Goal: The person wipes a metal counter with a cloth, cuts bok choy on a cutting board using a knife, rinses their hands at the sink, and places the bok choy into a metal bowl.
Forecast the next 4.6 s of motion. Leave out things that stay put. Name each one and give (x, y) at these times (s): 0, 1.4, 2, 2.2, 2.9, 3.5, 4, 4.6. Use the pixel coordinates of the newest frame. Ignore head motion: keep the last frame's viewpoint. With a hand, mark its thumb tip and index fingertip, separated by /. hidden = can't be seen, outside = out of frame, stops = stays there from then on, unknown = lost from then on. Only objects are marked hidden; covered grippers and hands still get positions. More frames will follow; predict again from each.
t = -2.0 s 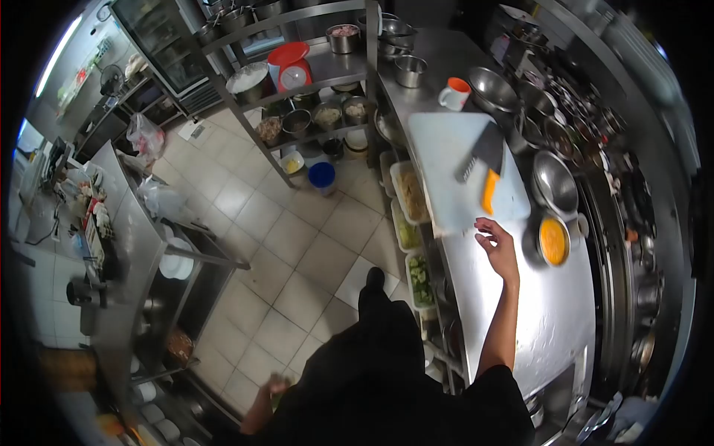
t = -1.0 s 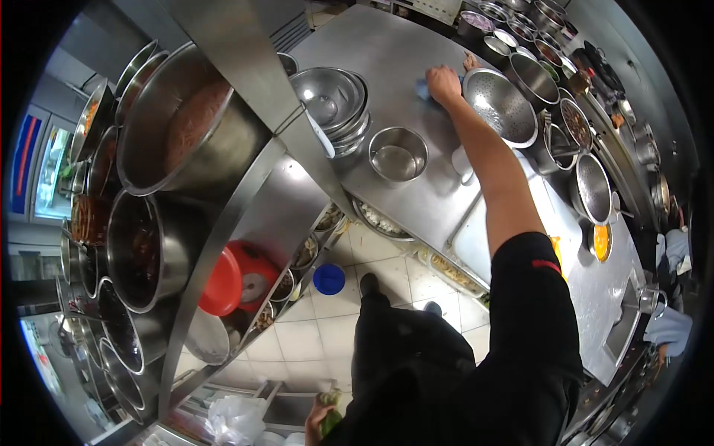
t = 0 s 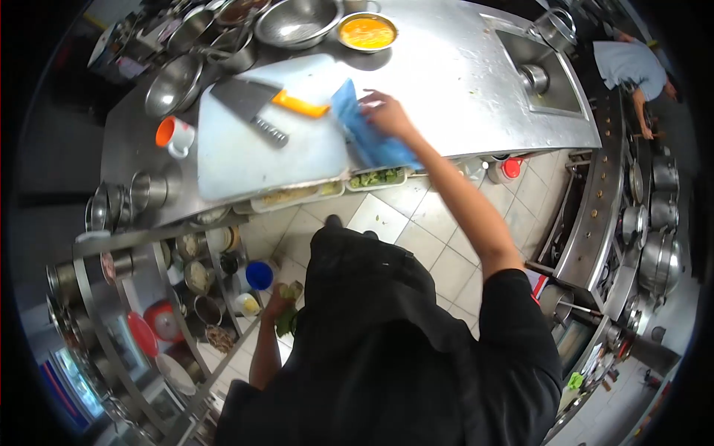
blue cloth: (366, 132) (493, 97) (386, 82) (448, 47) (429, 95) (508, 116) (574, 129) (537, 111)
bok choy: (287, 310) (410, 292) (375, 272) (394, 259) (473, 287) (450, 291) (453, 252) (356, 289)
left hand: (294, 300)/(283, 283) (410, 274)/(392, 271) (379, 260)/(367, 242) (397, 246)/(379, 230) (473, 271)/(458, 269) (451, 280)/(430, 268) (454, 238)/(422, 230) (351, 279)/(316, 263)
right hand: (367, 110)/(362, 97) (527, 98)/(522, 84) (418, 97)/(409, 81) (475, 68)/(471, 52) (465, 105)/(452, 93) (537, 126)/(536, 109) (581, 116)/(580, 115) (544, 113)/(546, 103)

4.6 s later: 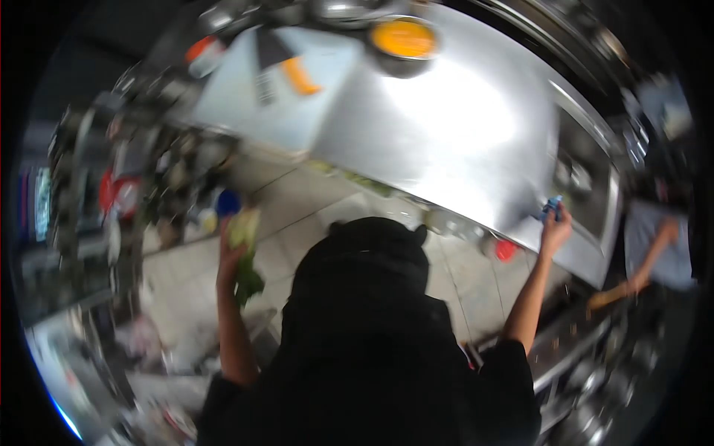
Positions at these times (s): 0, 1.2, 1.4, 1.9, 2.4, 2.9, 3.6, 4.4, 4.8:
blue cloth: (552, 207) (379, 84) (379, 84) (287, 100) (219, 93) (350, 124) (359, 138) stops
long knife with orange handle: (290, 65) (290, 65) (290, 65) (290, 65) (290, 65) (290, 65) (336, 56) (272, 130) (258, 130)
steel cleaver: (267, 59) (240, 41) (238, 48) stops
bok choy: hidden hidden hidden hidden hidden (193, 83) (192, 83) (231, 105) (230, 108)
bok choy: (244, 254) (181, 237) (192, 249) (176, 235) (162, 222) (225, 78) (227, 71) (224, 77) (224, 77)
left hand: (244, 244)/(228, 214) (166, 211)/(162, 202) (182, 226)/(184, 227) (207, 250)/(205, 254) (153, 207)/(155, 192) (204, 89)/(208, 61) (213, 70)/(214, 56) (244, 110)/(249, 97) (245, 109)/(253, 98)
right hand: (550, 210)/(559, 202) (290, 72)/(282, 60) (376, 78)/(383, 63) (276, 88)/(285, 75) (214, 111)/(208, 96) (332, 117)/(335, 101) (352, 92)/(349, 68) (252, 172)/(259, 164) (243, 171)/(250, 158)

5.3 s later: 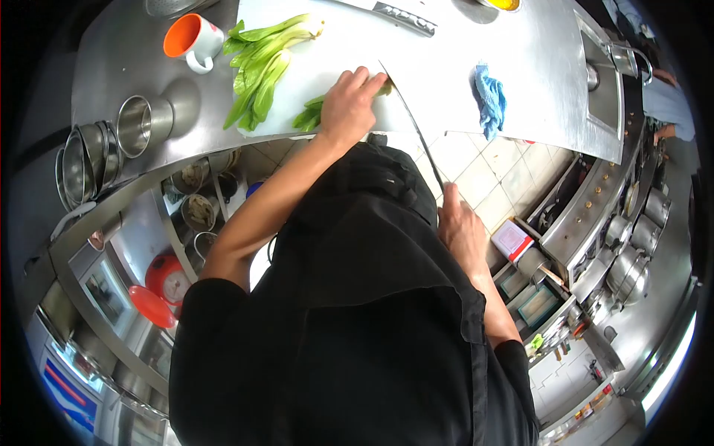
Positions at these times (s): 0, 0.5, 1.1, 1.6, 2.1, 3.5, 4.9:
long knife with orange handle: (422, 140) (401, 101) (412, 118) (393, 93) (407, 116) (448, 120) (408, 92)
bok choy: (338, 104) (349, 98) (348, 114) (349, 107) (348, 92) (264, 91) (264, 91)
bok choy: (266, 56) (266, 56) (266, 56) (266, 56) (266, 56) (279, 11) (358, 97)
left hand: (366, 98)/(384, 79) (370, 94)/(375, 72) (374, 91)/(363, 90) (370, 92)/(364, 78) (355, 93)/(353, 74) (305, 14)/outside (395, 84)/(374, 64)
right hand: (445, 207)/(448, 192) (425, 167)/(432, 153) (464, 194)/(452, 158) (428, 155)/(427, 123) (433, 180)/(436, 151) (466, 169)/(469, 159) (445, 150)/(442, 124)

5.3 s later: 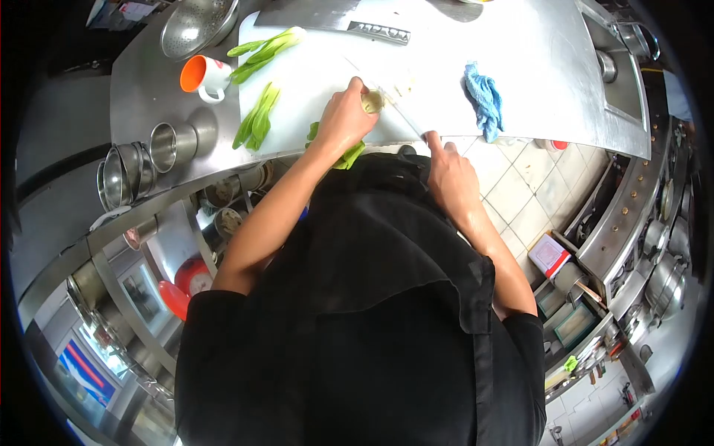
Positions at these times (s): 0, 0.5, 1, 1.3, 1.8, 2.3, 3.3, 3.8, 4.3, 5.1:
long knife with orange handle: (402, 111) (401, 120) (403, 103) (397, 105) (393, 118) (385, 93) (387, 93) (360, 108) (379, 118) (303, 103)
bok choy: (351, 128) (353, 129) (346, 128) (344, 117) (342, 116) (348, 126) (324, 137) (327, 140) (320, 148) (320, 138)
left hand: (375, 114)/(362, 95) (376, 111)/(361, 93) (369, 112)/(355, 94) (361, 108)/(357, 84) (356, 108)/(362, 83) (361, 112)/(355, 88) (342, 129)/(333, 100) (349, 126)/(350, 96) (330, 138)/(322, 106) (299, 104)/(331, 94)
right hand: (436, 158)/(431, 143) (438, 174)/(435, 162) (426, 148)/(425, 129) (432, 165)/(431, 144) (424, 176)/(424, 155) (424, 145)/(419, 130) (436, 146)/(430, 132) (416, 144)/(410, 128) (428, 160)/(424, 144) (386, 131)/(393, 121)

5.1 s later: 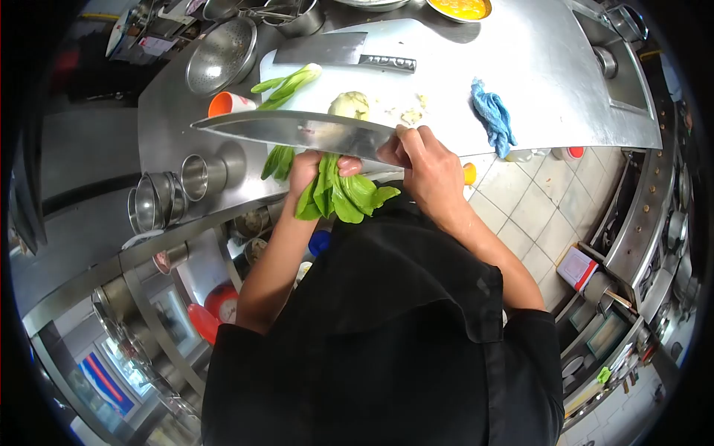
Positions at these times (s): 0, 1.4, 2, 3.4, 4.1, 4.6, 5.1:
long knife with orange handle: (324, 134) (465, 145) (468, 132) (684, 188) (656, 99) (633, 79) (622, 63)
bok choy: (340, 165) (326, 148) stops
left hand: (319, 135)/(346, 124) (411, 115)/(388, 87) (432, 99)/(424, 82) (634, 45)/(629, 44) (615, 26)/(614, 25) (628, 46)/(628, 49) (610, 35)/(613, 29)
right hand: (399, 154)/(405, 145) (473, 178)/(471, 177) (461, 168)/(457, 161) (684, 201)/(684, 204) (660, 112)/(657, 110) (632, 77)/(631, 79) (631, 83)/(627, 72)

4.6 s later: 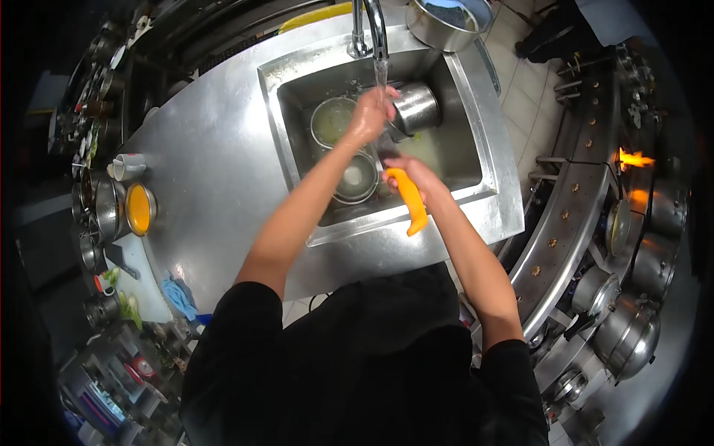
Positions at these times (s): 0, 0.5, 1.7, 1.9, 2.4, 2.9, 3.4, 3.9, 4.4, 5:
long knife with orange handle: (393, 162) (377, 133) (397, 332) (251, 348) (194, 315) (191, 307) (154, 309) (146, 310) (145, 314) (143, 316)
left hand: (389, 90)/(392, 95) (364, 80)/(383, 57) (165, 340)/(157, 334) (137, 323)/(127, 318) (129, 309)/(120, 300) (138, 319)/(128, 311) (133, 309)/(126, 301) (137, 311)/(134, 310) (140, 307)/(140, 310) (142, 306)/(141, 307)
right hand: (387, 162)/(385, 166) (397, 167)/(392, 146) (393, 336)/(392, 322) (265, 368)/(264, 357) (204, 332)/(208, 328) (204, 331)/(207, 323) (168, 326)/(166, 318) (160, 330)/(157, 322) (159, 338)/(157, 329) (155, 339)/(154, 332)

